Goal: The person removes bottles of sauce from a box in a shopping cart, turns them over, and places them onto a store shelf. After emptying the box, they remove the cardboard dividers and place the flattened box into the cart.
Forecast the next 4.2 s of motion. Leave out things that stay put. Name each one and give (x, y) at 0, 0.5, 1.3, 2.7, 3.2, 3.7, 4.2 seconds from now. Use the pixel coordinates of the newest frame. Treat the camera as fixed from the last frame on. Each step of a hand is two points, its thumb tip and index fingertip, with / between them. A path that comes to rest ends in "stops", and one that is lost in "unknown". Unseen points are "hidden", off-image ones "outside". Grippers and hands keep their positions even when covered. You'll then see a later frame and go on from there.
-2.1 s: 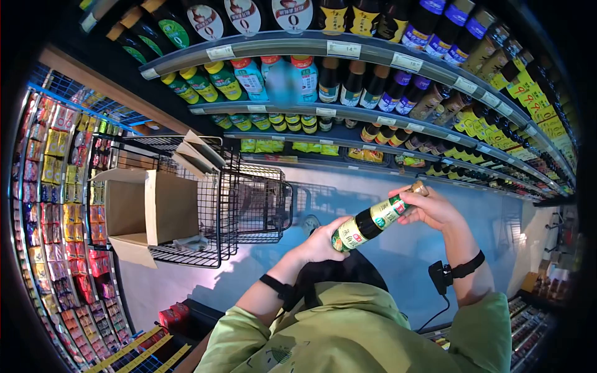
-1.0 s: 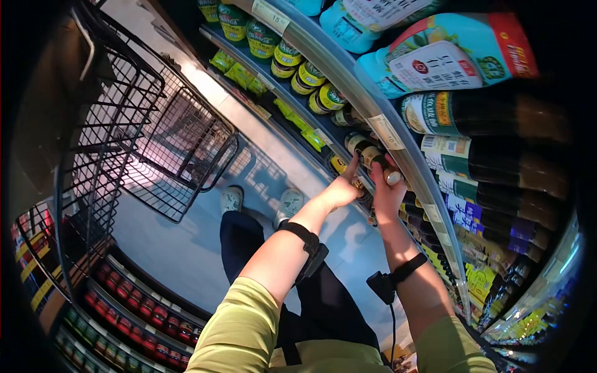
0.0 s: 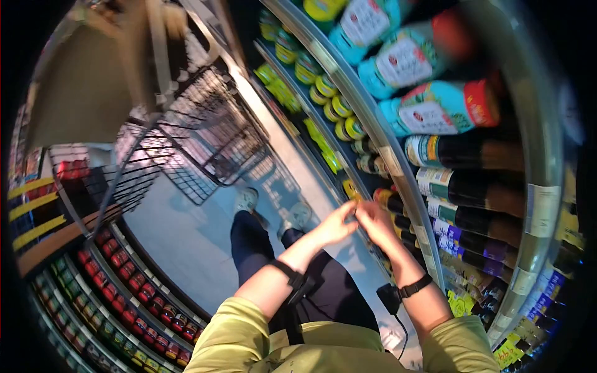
dark sauce bottle with cream and green label: hidden (64, 103) (64, 103) hidden hidden outside (347, 359)
left hand: (356, 227)/(355, 200) (156, 364)/(156, 345) unknown
right hand: (360, 211)/(363, 205) (232, 289)/(235, 247) unknown

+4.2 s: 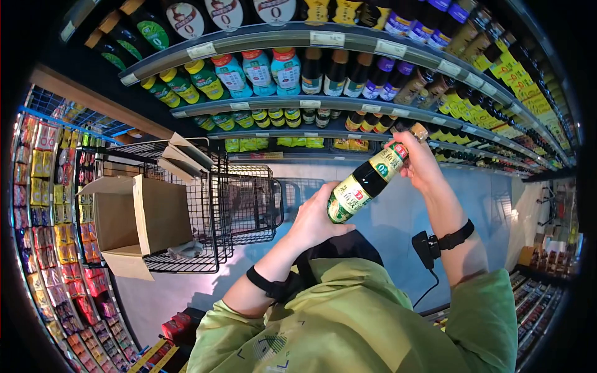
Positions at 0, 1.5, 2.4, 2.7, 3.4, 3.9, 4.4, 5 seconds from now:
dark sauce bottle with cream and green label: (373, 177) (318, 121) (317, 119) (318, 119) (317, 116) stops
left hand: (351, 226)/(340, 186) (310, 133)/(299, 124) (307, 130)/(299, 122) (308, 131)/(299, 122) (308, 126)/(300, 120) stops
right hand: (397, 135)/(391, 147) (310, 120)/(311, 112) (308, 120)/(307, 112) (308, 120)/(307, 111) (309, 116)/(312, 109) (315, 115)/(317, 110) (328, 113)/(332, 106) (330, 115)/(337, 109)

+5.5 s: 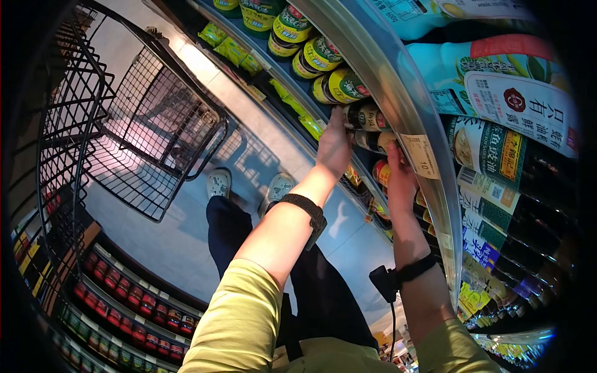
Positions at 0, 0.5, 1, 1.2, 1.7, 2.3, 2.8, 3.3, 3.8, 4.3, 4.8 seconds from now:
dark sauce bottle with yellowish and green label: hidden hidden hidden hidden hidden (368, 200) (370, 257) (335, 322) (339, 317) (392, 224) (395, 181)
left hand: (350, 129)/(342, 106) (341, 130)/(338, 108) (303, 211)/(302, 200) (287, 251)/(287, 244) (290, 275)/(289, 270) (304, 270)/(302, 266) (320, 271)/(316, 263) (312, 294)/(308, 286) (300, 271)/(309, 270) (368, 214)/(361, 200) (376, 211)/(373, 172)
right hand: (387, 150)/(398, 144) (385, 153)/(390, 149) (347, 236)/(348, 233) (348, 257)/(350, 256) (361, 231)/(368, 230) (370, 206)/(371, 211) (365, 273)/(368, 277) (363, 328)/(369, 322) (366, 336)/(371, 319) (390, 251)/(409, 237) (403, 197)/(414, 189)

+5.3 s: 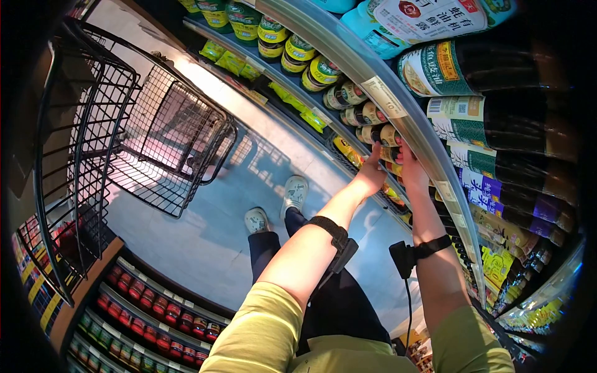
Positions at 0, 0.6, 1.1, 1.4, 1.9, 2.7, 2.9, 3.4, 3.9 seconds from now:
left hand: (385, 174)/(377, 141) (366, 180)/(360, 153) (334, 199)/(332, 179) (320, 206)/(318, 185) (230, 267)/(226, 245) (90, 318)/(87, 309) (69, 308)/(67, 298) unknown
right hand: (402, 141)/(400, 145) (389, 155)/(399, 153) (381, 115)/(385, 115) (381, 114)/(386, 110) (345, 172)/(364, 153) unknown

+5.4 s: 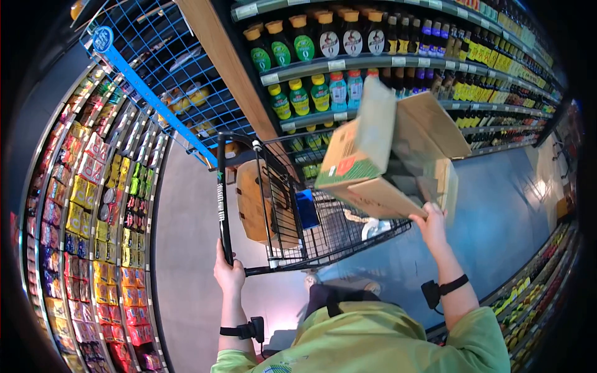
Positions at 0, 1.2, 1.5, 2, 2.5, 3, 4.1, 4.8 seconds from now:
open cardboard box: (392, 159) (511, 169) (521, 164) (529, 157) (541, 215) stops
black wire shopping cart: (317, 205) (466, 190) (473, 187) (492, 196) (497, 197) stops
left hand: (235, 263)/(220, 240) (384, 265)/(380, 251) (373, 256)/(367, 244) (360, 174)/(356, 168) (351, 112)/(351, 101) (364, 85)/(362, 67) (364, 99)/(361, 88) (315, 179)/(312, 177)
right hand: (411, 217)/(424, 210) (461, 233)/(483, 208) (496, 223)/(502, 206) (516, 220)/(520, 205) (461, 137)/(461, 127) (380, 79)/(378, 68) (375, 79)/(375, 71) (323, 141)/(318, 135)

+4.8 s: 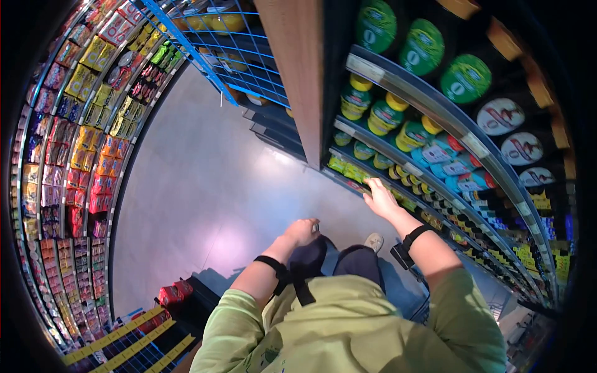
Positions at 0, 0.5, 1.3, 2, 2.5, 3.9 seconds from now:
left hand: (318, 233)/(319, 221) (317, 206)/(320, 199) (318, 212)/(320, 205) (368, 156)/(366, 142) (370, 146)/(367, 139) (284, 243)/(281, 239)
right hand: (366, 195)/(367, 180) (347, 145)/(359, 133) (342, 135)/(349, 131) (390, 163)/(399, 162) (390, 159)/(393, 159) (370, 271)/(373, 267)

